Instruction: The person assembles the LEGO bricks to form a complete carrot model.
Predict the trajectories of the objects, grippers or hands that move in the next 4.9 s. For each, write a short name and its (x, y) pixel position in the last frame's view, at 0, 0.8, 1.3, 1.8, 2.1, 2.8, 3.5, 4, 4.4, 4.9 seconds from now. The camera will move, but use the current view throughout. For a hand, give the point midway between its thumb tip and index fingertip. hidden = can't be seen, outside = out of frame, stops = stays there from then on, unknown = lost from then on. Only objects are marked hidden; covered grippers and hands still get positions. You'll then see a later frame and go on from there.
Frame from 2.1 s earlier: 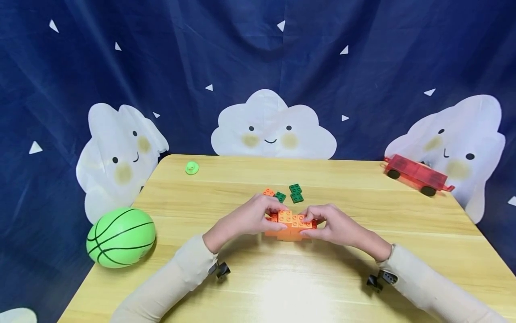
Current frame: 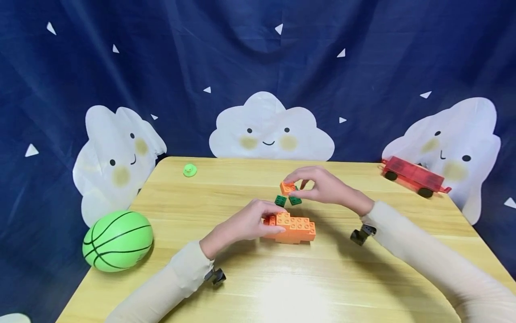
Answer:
small orange LEGO brick: (288, 188) (300, 219) (297, 220) stops
small green LEGO brick: (295, 200) (295, 200) (295, 200) (295, 200) (295, 200) (295, 200) (295, 200) (295, 200) (296, 200) (307, 212)
right hand: (286, 191) (302, 228) (298, 227) (297, 228) (296, 229) (297, 231) (298, 233) (303, 199) (299, 205) (310, 217)

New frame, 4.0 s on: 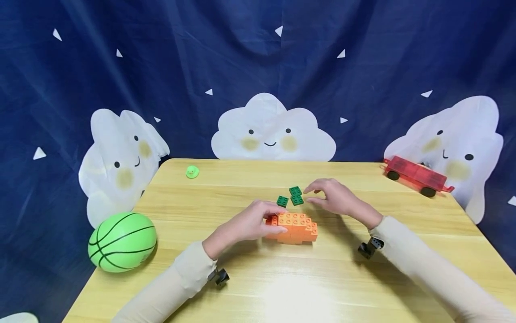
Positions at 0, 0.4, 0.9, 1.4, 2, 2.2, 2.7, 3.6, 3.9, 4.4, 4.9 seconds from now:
small green LEGO brick: (297, 200) (298, 200) (309, 212) (312, 205) (306, 218) (306, 218) (306, 219) (306, 219) (306, 219) (306, 219) (306, 226)
small green LEGO brick: hidden hidden hidden hidden hidden hidden hidden (260, 214) (258, 212) (278, 212) (278, 224)
left hand: (288, 225) (288, 224) (288, 223) (291, 223) (290, 223) (290, 223) (290, 224) (263, 215) (263, 213) (282, 215) (284, 228)
right hand: (304, 199) (301, 206) (311, 217) (310, 209) (303, 225) (303, 225) (301, 226) (300, 229) (300, 229) (299, 229) (300, 237)

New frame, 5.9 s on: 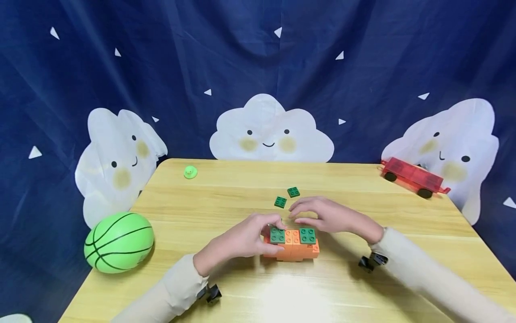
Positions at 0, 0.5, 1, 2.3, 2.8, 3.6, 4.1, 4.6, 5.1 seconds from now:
orange LEGO carrot body: (292, 249) (292, 249) (290, 232) (292, 219) stops
small orange LEGO brick: (297, 239) (297, 239) (294, 221) hidden hidden hidden hidden hidden hidden
small green LEGO brick: (308, 236) (308, 237) (305, 219) (307, 204) stops
small green LEGO brick: (277, 236) (278, 236) (277, 219) (280, 205) stops
small green LEGO brick: hidden (285, 218) (316, 219) (293, 203) stops
left hand: (283, 245) (282, 244) (282, 227) (285, 212) (286, 212) (290, 208) stops
right hand: (292, 224) (286, 231) (312, 225) (294, 210) (293, 211) (293, 212) (294, 214) (297, 192) (303, 198)

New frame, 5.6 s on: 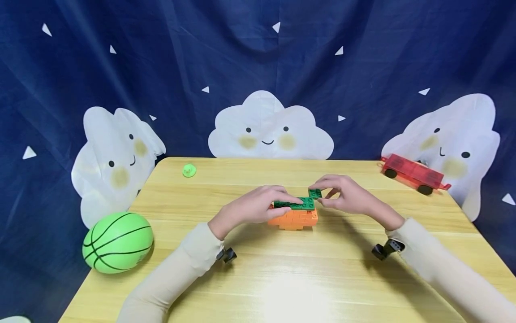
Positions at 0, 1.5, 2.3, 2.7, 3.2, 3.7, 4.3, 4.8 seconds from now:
small green LEGO brick: (314, 194) (314, 203) stops
small green LEGO brick: hidden hidden (271, 201) (270, 202) (264, 192) (271, 197) (274, 200) (274, 202)
left hand: (295, 208) (295, 209) (278, 203) (272, 206) (267, 195) (276, 201) (278, 206) (280, 208)
right hand: (314, 196) (312, 210) (295, 210) (295, 212) (293, 211) stops

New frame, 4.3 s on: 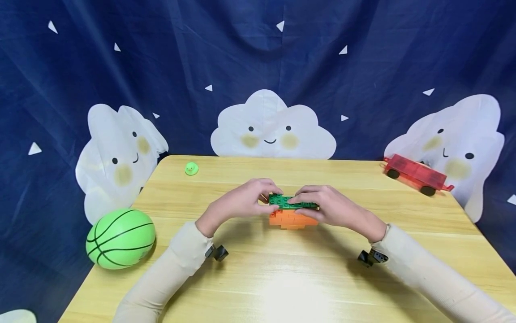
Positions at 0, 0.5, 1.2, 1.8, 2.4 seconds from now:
small green LEGO brick: (308, 205) (308, 205) (307, 203) (307, 190) (304, 184)
small green LEGO brick: (284, 204) (284, 203) (283, 203) (280, 189) (278, 184)
small green LEGO brick: (295, 205) (295, 205) (295, 203) (293, 189) (291, 184)
small green LEGO brick: (314, 205) (315, 206) (315, 203) (313, 187) (310, 182)
small green LEGO brick: (276, 199) (276, 201) (276, 200) (274, 184) (272, 181)
right hand: (291, 211) (291, 211) (294, 208) (306, 212) (306, 209)

